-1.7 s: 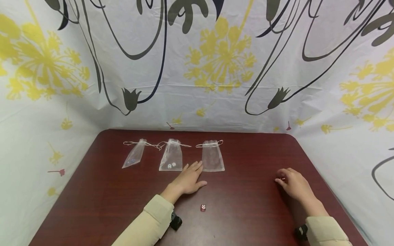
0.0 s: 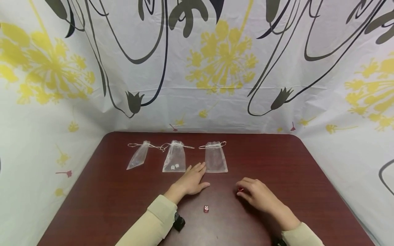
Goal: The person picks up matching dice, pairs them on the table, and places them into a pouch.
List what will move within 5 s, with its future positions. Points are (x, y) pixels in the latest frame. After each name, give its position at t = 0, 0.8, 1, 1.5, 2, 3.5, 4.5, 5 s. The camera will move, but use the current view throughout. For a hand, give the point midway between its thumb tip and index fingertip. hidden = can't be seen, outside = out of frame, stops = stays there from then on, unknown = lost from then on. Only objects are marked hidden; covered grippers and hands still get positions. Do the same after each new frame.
red die with white pips: (241, 190) (225, 198) stops
sheer white drawstring pouch: (215, 159) (215, 159) (215, 159) (215, 159) (216, 159) (210, 153) (203, 168) (202, 167)
right hand: (240, 190) (226, 201) (224, 199) (229, 177) (230, 175) (235, 170) (220, 163) (217, 163)

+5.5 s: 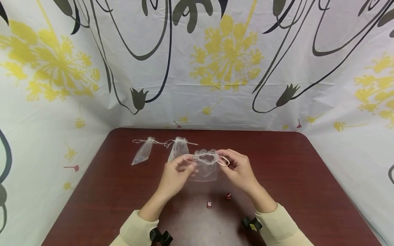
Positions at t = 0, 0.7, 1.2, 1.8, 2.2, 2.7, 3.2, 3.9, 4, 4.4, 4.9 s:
red die with white pips: (209, 204) (209, 204) (209, 204) (209, 204) (209, 204) (208, 203) (214, 176) (205, 165) (205, 166) (194, 189) (195, 191)
sheer white drawstring pouch: (204, 167) (203, 162) (200, 165) (197, 165) (198, 167) (198, 170) (195, 171) (198, 177) stops
left hand: (200, 163) (200, 160) (198, 162) (194, 161) (194, 163) (195, 165) (193, 165) (200, 170) (199, 170) (198, 171) (195, 170)
right hand: (221, 159) (215, 161) (216, 161) (212, 194) (212, 205) (212, 204) (218, 179) (209, 170) (209, 170) (216, 168) (230, 171)

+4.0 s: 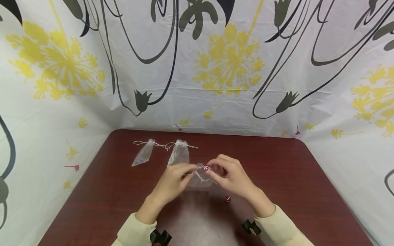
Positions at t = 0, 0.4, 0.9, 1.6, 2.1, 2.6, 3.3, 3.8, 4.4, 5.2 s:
red die with white pips: (228, 200) (228, 200) (228, 200) (228, 200) (228, 200) (229, 200) (228, 199) (231, 180) (220, 172) (203, 193)
red die with white pips: (206, 168) (195, 190) (196, 192) (196, 189) (196, 189) (196, 189) (195, 191) (195, 191) (202, 195) (202, 199)
right hand: (210, 171) (217, 170) (230, 173) (237, 182) (234, 193) (233, 200) (229, 201) (231, 183) (220, 175) (211, 177)

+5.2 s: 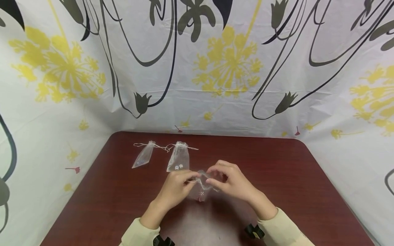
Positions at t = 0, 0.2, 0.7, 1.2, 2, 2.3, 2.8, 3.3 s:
red die with white pips: (202, 193) (200, 191) (199, 190) (200, 187) (201, 182) (200, 173) (207, 180) (206, 175)
red die with white pips: (201, 199) (199, 195) (198, 195) (199, 192) (201, 187) (201, 177) (208, 184) (210, 177)
sheer white drawstring pouch: (201, 187) (200, 185) (200, 183) (199, 178) (199, 176) (200, 171) (206, 176) (206, 165)
left hand: (203, 179) (202, 179) (200, 176) (195, 169) (186, 163) (180, 160) (189, 158) (192, 146)
right hand: (210, 178) (211, 178) (214, 184) (220, 175) (229, 166) (239, 163) (241, 163) (233, 140)

